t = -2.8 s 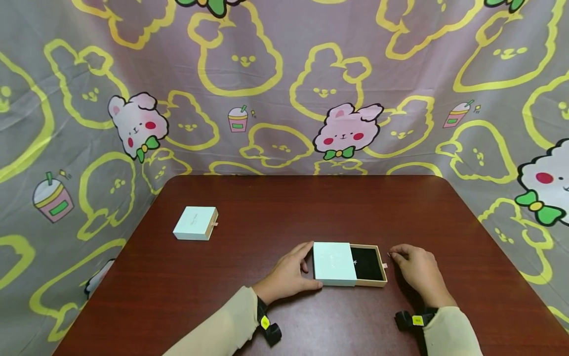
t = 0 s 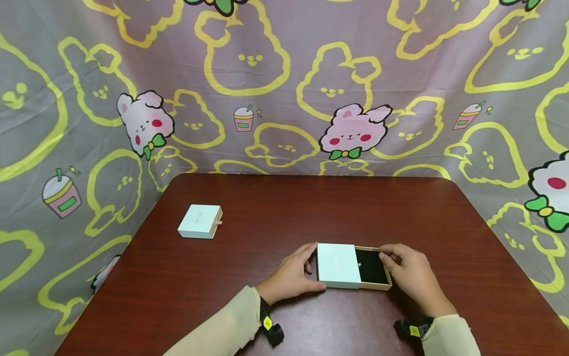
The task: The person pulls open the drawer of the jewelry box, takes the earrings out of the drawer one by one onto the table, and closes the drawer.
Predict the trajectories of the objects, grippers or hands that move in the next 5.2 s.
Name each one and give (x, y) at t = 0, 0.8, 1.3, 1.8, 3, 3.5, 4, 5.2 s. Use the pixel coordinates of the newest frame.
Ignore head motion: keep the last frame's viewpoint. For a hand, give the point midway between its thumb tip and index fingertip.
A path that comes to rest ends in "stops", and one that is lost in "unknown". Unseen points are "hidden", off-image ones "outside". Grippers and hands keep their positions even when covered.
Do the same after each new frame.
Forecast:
right hand: (380, 253) (370, 257) (364, 259) (362, 261) (358, 264) (358, 265) stops

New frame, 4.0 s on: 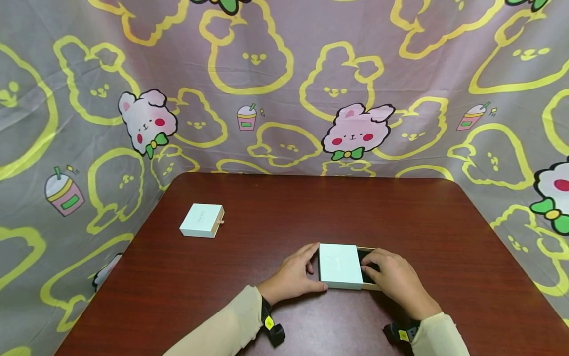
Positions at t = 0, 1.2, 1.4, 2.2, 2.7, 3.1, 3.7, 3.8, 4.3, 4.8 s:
tiny silver earring: (362, 266) (362, 266) (362, 266) (364, 265) (365, 265) (366, 264) (368, 265) (368, 264) (372, 262) (377, 261)
right hand: (362, 268) (364, 269) (365, 269) (367, 267) (368, 266) (368, 266) (370, 266) (371, 267) (375, 265) (380, 263)

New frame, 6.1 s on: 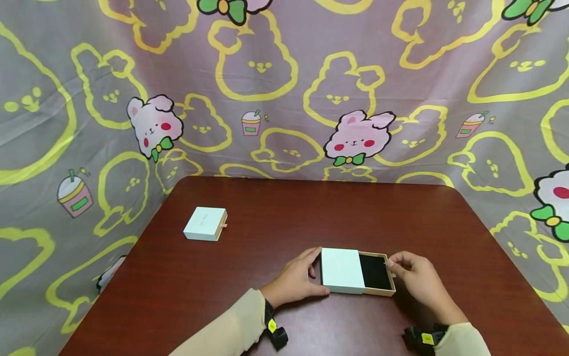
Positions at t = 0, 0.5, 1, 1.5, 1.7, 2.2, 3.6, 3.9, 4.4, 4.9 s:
tiny silver earring: (388, 263) (392, 264) (399, 265) (402, 269) (402, 271) (403, 277) (404, 286) stops
right hand: (388, 266) (394, 267) (402, 267) (406, 271) (406, 273) (406, 280) (407, 288) stops

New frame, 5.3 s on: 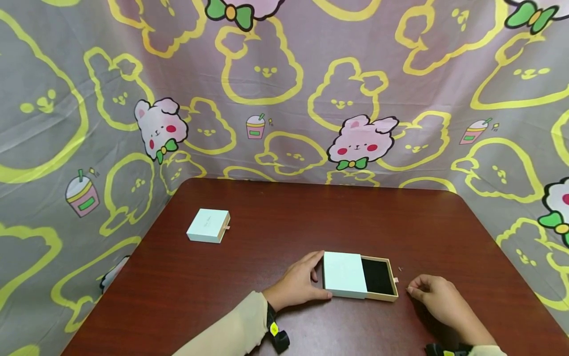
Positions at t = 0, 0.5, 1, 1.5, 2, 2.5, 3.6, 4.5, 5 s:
right hand: (410, 291) (409, 291) (412, 291) (407, 294) (408, 294) (408, 294) (413, 286) (404, 275) (398, 276)

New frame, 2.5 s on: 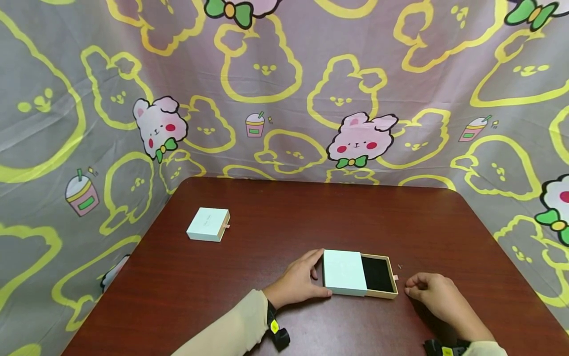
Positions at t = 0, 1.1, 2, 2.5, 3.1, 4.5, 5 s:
right hand: (407, 291) (412, 283) (402, 272) (397, 273) (393, 275) stops

